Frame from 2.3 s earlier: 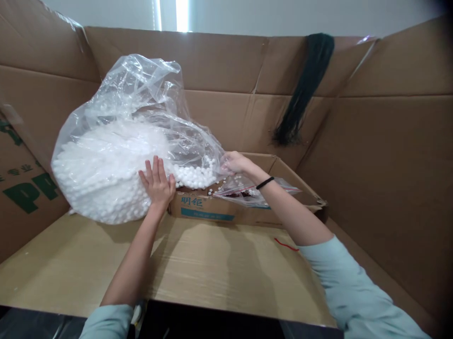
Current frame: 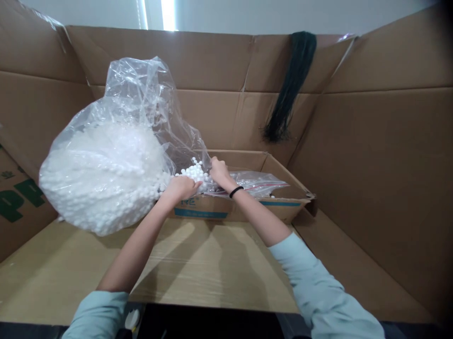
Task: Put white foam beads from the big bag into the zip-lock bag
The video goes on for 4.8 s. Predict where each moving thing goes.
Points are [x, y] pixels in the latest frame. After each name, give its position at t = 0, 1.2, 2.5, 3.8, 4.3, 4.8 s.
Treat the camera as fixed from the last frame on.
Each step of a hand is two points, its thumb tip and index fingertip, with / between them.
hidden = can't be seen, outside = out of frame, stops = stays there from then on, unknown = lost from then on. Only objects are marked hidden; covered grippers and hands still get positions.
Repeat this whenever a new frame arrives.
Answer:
large clear bag of white foam beads: [113, 155] [125, 155] [128, 152] stops
handful of white foam beads: hidden hidden [190, 174] [191, 169] [193, 170] [202, 174]
left hand: [202, 181]/[190, 188] [195, 184]/[199, 180] [197, 174]/[198, 173] [189, 164]/[189, 162] [195, 161]/[196, 163] [210, 159]/[211, 167]
right hand: [214, 170]/[211, 163] [247, 187]/[237, 183] [226, 183]/[221, 186] [223, 191]/[216, 193] [224, 188]/[218, 190] [224, 187]/[220, 188]

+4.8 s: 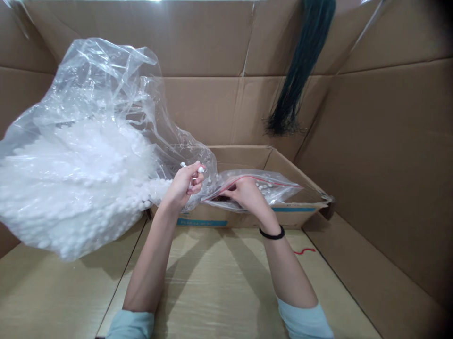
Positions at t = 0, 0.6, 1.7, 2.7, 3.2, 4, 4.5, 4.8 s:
white foam bead: [201, 169] [213, 173] [217, 169] [211, 165] [227, 148] [184, 168] hidden hidden
left hand: [201, 160]/[203, 170] [215, 163]/[215, 176] [223, 169]/[219, 180] [218, 163]/[217, 174] [230, 149]/[227, 156] [196, 172]/[189, 178] [189, 189]/[183, 197] [189, 190]/[184, 198]
right hand: [220, 192]/[216, 194] [233, 188]/[229, 193] [227, 176]/[222, 179] [231, 184]/[231, 189] [241, 189]/[237, 193] [232, 198]/[210, 198] [219, 164]/[219, 177] [203, 170]/[201, 170]

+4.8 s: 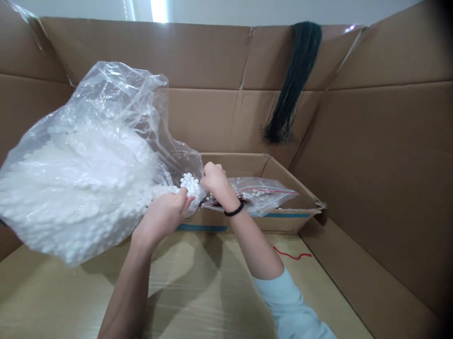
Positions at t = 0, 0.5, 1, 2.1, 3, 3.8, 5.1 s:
left hand: [191, 196]/[186, 204] [192, 182]/[190, 189] [192, 182]/[187, 193] [186, 186]/[180, 189] [188, 183]/[184, 187] [194, 176]/[193, 182] [214, 185]/[210, 200]
right hand: [204, 177]/[202, 176] [205, 166]/[198, 164] [205, 182]/[203, 182] [204, 183]/[204, 173] [205, 180]/[211, 175] [222, 202]/[210, 203] [244, 188]/[231, 173]

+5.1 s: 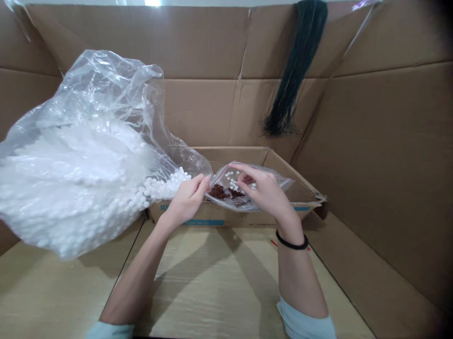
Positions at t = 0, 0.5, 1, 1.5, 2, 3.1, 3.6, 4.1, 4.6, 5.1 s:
handful of white foam beads: hidden [201, 186] [198, 186] [200, 187] [197, 186] [197, 186] [195, 187] [193, 189] stops
white foam bead: hidden [212, 181] [211, 176] [212, 174] [209, 172] [215, 178] [217, 179] [249, 162] hidden hidden
left hand: [210, 177]/[206, 193] [217, 184]/[217, 182] [215, 178]/[219, 184] [217, 176]/[222, 178] [213, 173]/[219, 174] [217, 178]/[217, 190] [218, 180]/[218, 194] [203, 176]/[198, 189] [196, 181]/[198, 178] [198, 161]/[193, 185]
right hand: [242, 181]/[228, 166] [228, 183]/[223, 176] [225, 176]/[224, 166] [222, 177]/[222, 169] [222, 176]/[219, 169] [219, 185]/[215, 174] [219, 182]/[217, 177] [244, 169]/[250, 160] [273, 159]/[261, 171] [220, 195]/[209, 196]

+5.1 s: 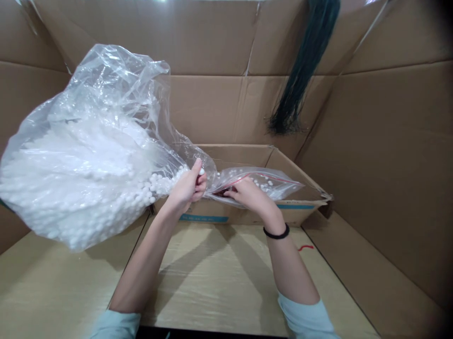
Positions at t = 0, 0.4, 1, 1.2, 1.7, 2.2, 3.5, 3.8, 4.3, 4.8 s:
white foam bead: [202, 171] [205, 170] [211, 172] [210, 171] [215, 173] [220, 177] [225, 188] [224, 185] [259, 157] hidden
left hand: [204, 157]/[199, 181] [208, 165]/[205, 175] [216, 174]/[216, 177] [216, 173]/[216, 174] [218, 175]/[221, 173] [223, 179]/[228, 176] [223, 190]/[233, 185] [223, 188]/[233, 184] [204, 171]/[211, 178] [197, 190]/[193, 173]
right hand: [224, 192]/[214, 193] [222, 187]/[218, 191] [229, 182]/[220, 186] [231, 180]/[219, 185] [237, 196]/[236, 199] [225, 183]/[225, 181] [227, 191]/[227, 184] [225, 187]/[225, 181] [254, 161]/[255, 152] [243, 180]/[244, 195]

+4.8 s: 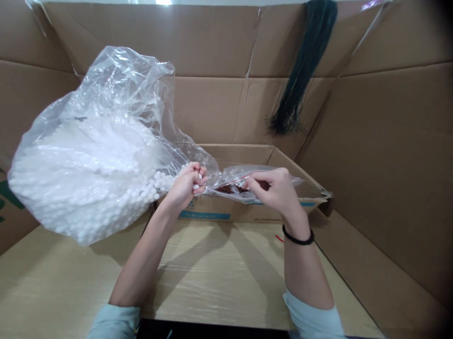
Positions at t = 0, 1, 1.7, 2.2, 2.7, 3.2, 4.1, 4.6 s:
white foam bead: hidden hidden [217, 169] [214, 170] [211, 171] [208, 171] [209, 176] [209, 178]
left hand: [201, 186]/[198, 170] [208, 162]/[211, 165] [220, 170]/[222, 166] [216, 157]/[213, 158] [197, 171]/[198, 175] [208, 172]/[209, 173] [211, 176]/[214, 174] [211, 178]/[214, 174]
right hand: [246, 177]/[247, 192] [236, 177]/[227, 181] [231, 183]/[224, 185] [232, 182]/[223, 185] [234, 187]/[224, 190] [214, 176]/[209, 177] [210, 178]/[213, 175] [211, 180]/[212, 176]

